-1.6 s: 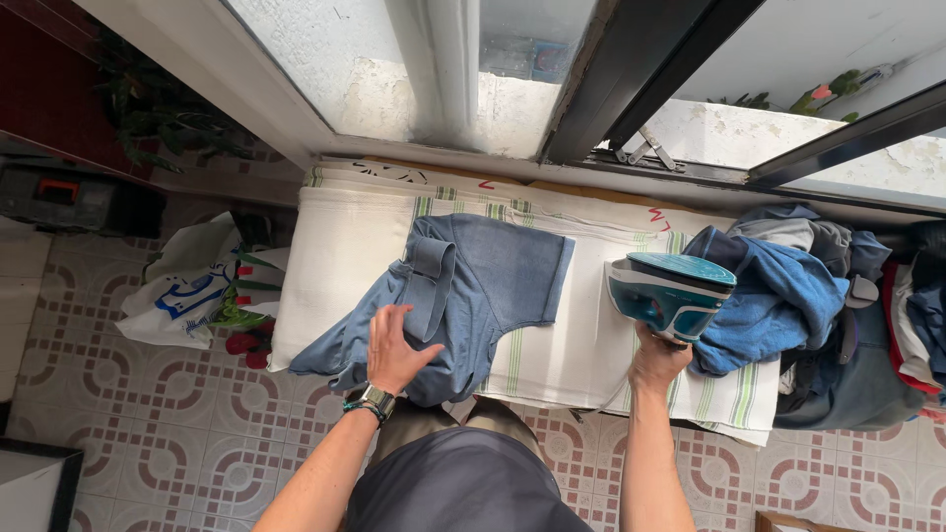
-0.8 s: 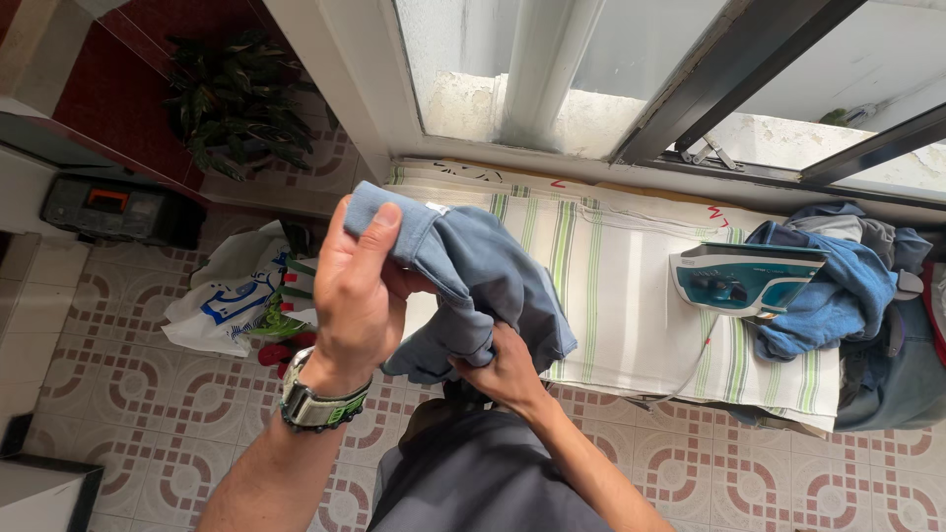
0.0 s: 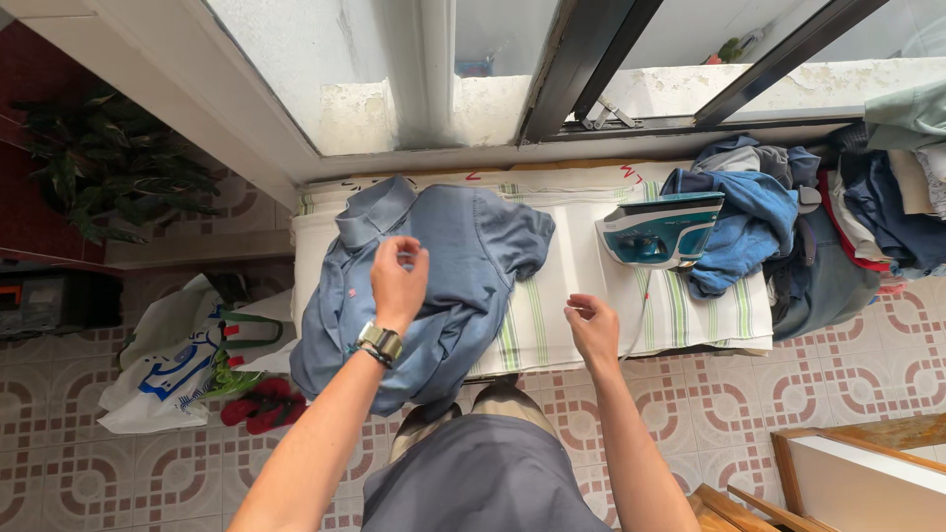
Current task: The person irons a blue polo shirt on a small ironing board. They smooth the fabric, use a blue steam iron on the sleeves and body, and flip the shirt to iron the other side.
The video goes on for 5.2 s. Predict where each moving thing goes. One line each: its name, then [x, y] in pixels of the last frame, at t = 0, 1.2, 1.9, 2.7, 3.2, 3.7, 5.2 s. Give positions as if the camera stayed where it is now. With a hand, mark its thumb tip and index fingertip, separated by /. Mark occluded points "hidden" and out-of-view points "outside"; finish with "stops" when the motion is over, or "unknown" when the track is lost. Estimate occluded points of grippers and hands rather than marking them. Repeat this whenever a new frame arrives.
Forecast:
blue polo shirt: [429, 288] [393, 298] [357, 336] [318, 433] [394, 332] [432, 279] [420, 279]
left hand: [424, 248]/[416, 244] [488, 283]/[489, 276] [451, 309]/[459, 289] [30, 473]/[52, 467] [355, 230]/[341, 181] [517, 219]/[515, 209] [499, 236]/[512, 236]
right hand: [564, 305]/[567, 293] [537, 292]/[517, 274] [518, 305]/[513, 286] [533, 423]/[532, 409] [568, 232]/[577, 222] [589, 257]/[587, 253] [542, 293]/[536, 287]

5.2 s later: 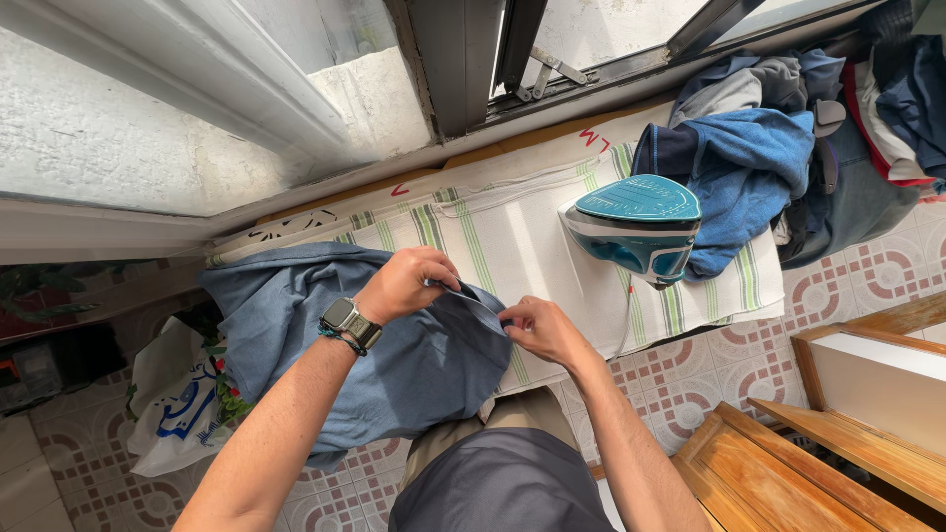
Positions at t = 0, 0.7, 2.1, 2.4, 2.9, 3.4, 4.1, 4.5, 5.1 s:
blue polo shirt: [362, 355] [355, 364] [365, 385] [372, 379] [361, 348] [361, 344] [357, 347] [350, 344] [243, 413]
left hand: [440, 289]/[455, 288] [449, 289]/[462, 282] [442, 322]/[451, 287] [445, 325]/[447, 309] [465, 295]/[458, 284] [434, 276]/[433, 268] [427, 252]/[421, 254] [423, 278]/[415, 275] [379, 387]/[391, 376]
right hand: [507, 331]/[500, 320] [478, 343]/[465, 332] [555, 334]/[561, 330] [565, 329]/[577, 329] [564, 323]/[571, 312] [549, 287]/[557, 273] [495, 358]/[512, 360] [514, 354]/[522, 347] [431, 387]/[428, 373]

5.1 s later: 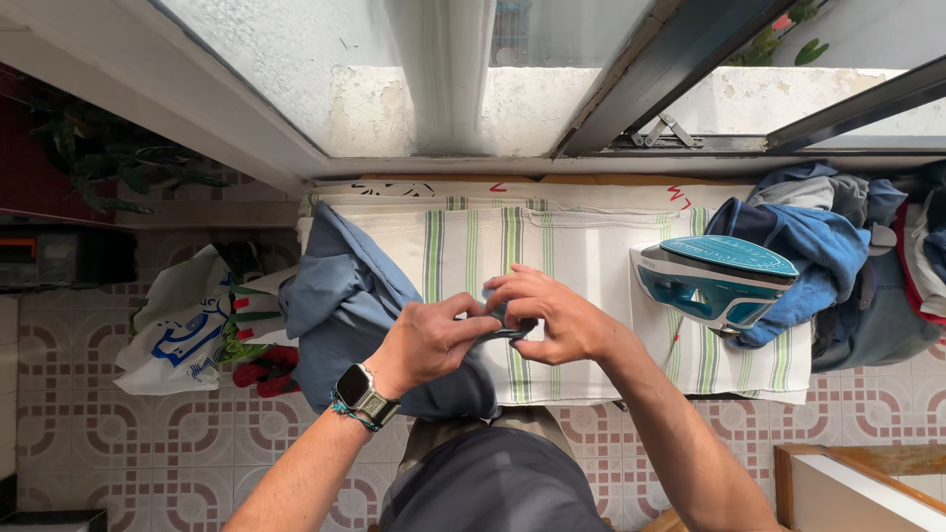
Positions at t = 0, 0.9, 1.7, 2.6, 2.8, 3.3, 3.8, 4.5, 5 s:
blue polo shirt: [355, 318] [318, 451] [408, 298] [431, 297] [431, 297] [430, 293] [423, 284] [427, 278] [427, 274]
left hand: [476, 333]/[495, 325] [250, 410]/[251, 406] [494, 305]/[500, 275] [457, 397]/[463, 385] [498, 397]/[502, 380] [498, 384]/[504, 376] [578, 270]/[575, 262] [561, 268]/[558, 261] [585, 256]/[578, 251]
right hand: [521, 348]/[522, 334] [414, 487]/[429, 480] [596, 287]/[619, 276] [627, 353]/[624, 344] [611, 342]/[613, 344] [600, 346]/[605, 348] [614, 344]/[610, 340] [624, 330]/[618, 332] [623, 324]/[623, 325]

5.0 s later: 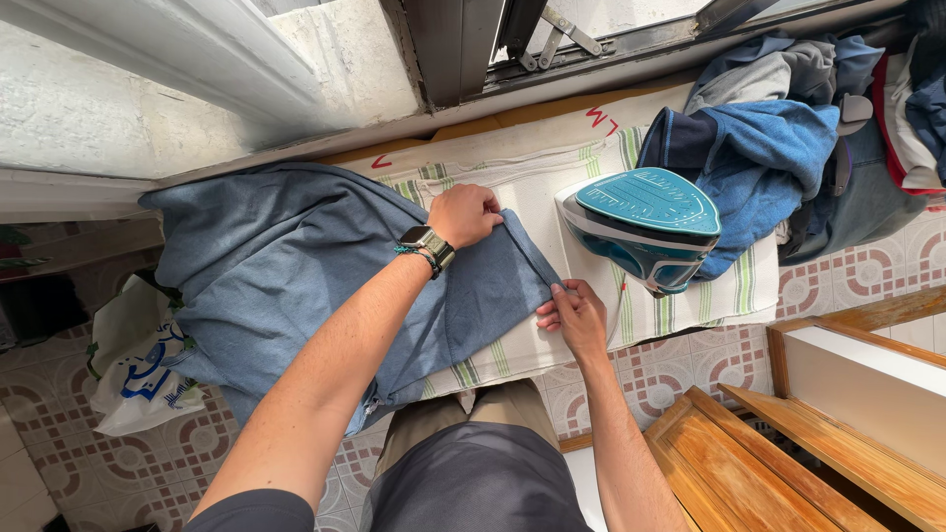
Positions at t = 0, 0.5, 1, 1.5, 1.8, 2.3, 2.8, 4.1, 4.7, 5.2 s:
blue polo shirt: [322, 284] [320, 288] [305, 297] [321, 296] [332, 296] [330, 309] [326, 310] [305, 309] [307, 292] [305, 291]
teal and white steam iron: [641, 228] [641, 228] [641, 228] [641, 228] [646, 233] [559, 312] [482, 342] [480, 323] [489, 324] [489, 316]
left hand: [500, 220]/[492, 215] [451, 225]/[449, 212] [426, 225]/[415, 222] [463, 300]/[466, 248] [482, 354]/[492, 310] [442, 402]/[433, 388] [410, 393]/[411, 374] [408, 294]/[405, 287] [440, 224]/[435, 220] [434, 228]/[427, 221]
right hand: [555, 287]/[559, 284] [501, 300]/[505, 286] [466, 270]/[464, 241] [511, 308]/[515, 307] [623, 265]/[653, 253] [576, 331]/[573, 327] [487, 333]/[488, 339] [481, 313]/[487, 322] [488, 324]/[496, 334] [485, 314]/[494, 323]

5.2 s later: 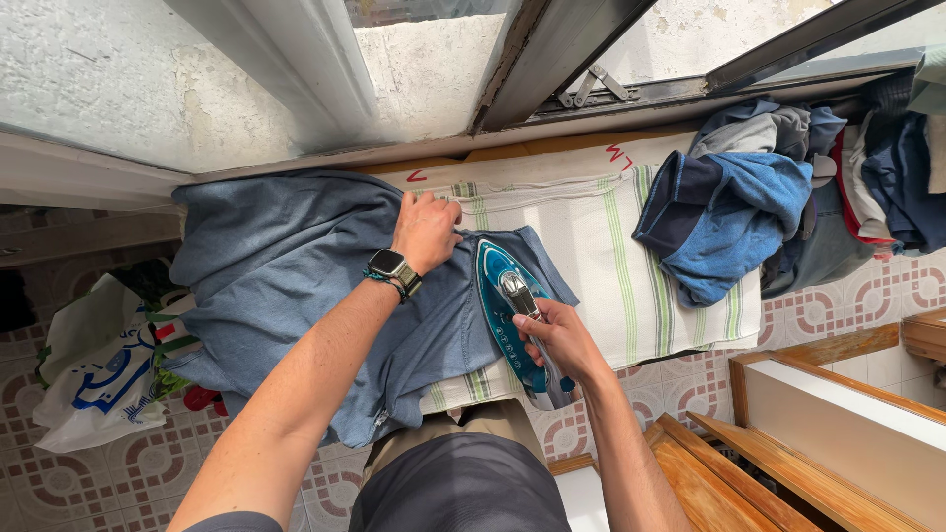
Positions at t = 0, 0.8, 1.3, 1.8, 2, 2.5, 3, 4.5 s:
blue polo shirt: [328, 288] [330, 294] [342, 310] [342, 311] [341, 313] [340, 315] [346, 317] [349, 320]
teal and white steam iron: [517, 316] [535, 330] [518, 339] [497, 383] [501, 362] [511, 315] [565, 371] [505, 350]
left hand: [458, 233]/[453, 226] [453, 221]/[451, 220] [443, 391]/[443, 380] [420, 397]/[427, 386] [422, 398]/[428, 387] [420, 399]/[425, 391] stops
right hand: [514, 314]/[521, 324] [538, 328]/[541, 337] [521, 333]/[525, 342] [502, 378]/[500, 383] [505, 350]/[505, 359] [513, 296]/[517, 308] [569, 362]/[573, 369] [507, 331]/[509, 339]

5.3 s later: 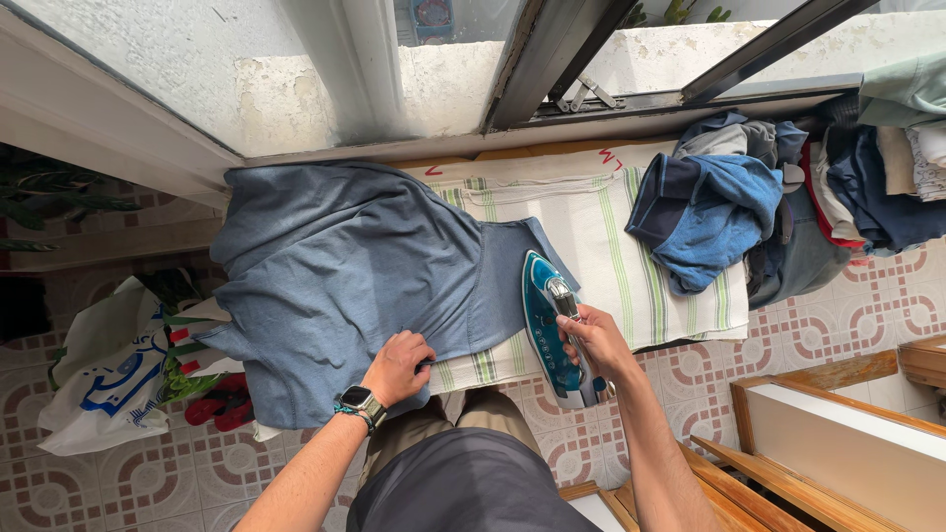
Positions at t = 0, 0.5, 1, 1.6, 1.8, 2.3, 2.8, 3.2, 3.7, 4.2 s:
teal and white steam iron: [556, 325] [539, 281] [616, 285] [517, 301] [543, 301] [539, 289] [591, 266] [567, 265] [560, 313] [525, 289]
right hand: [557, 317]/[564, 326] [543, 269]/[548, 280] [631, 275]/[623, 275] [519, 292]/[524, 302] [543, 291]/[549, 302] [539, 280]/[545, 291] [600, 253]/[603, 261] [573, 251]/[577, 258] [568, 296]/[573, 306] [527, 275]/[532, 285]

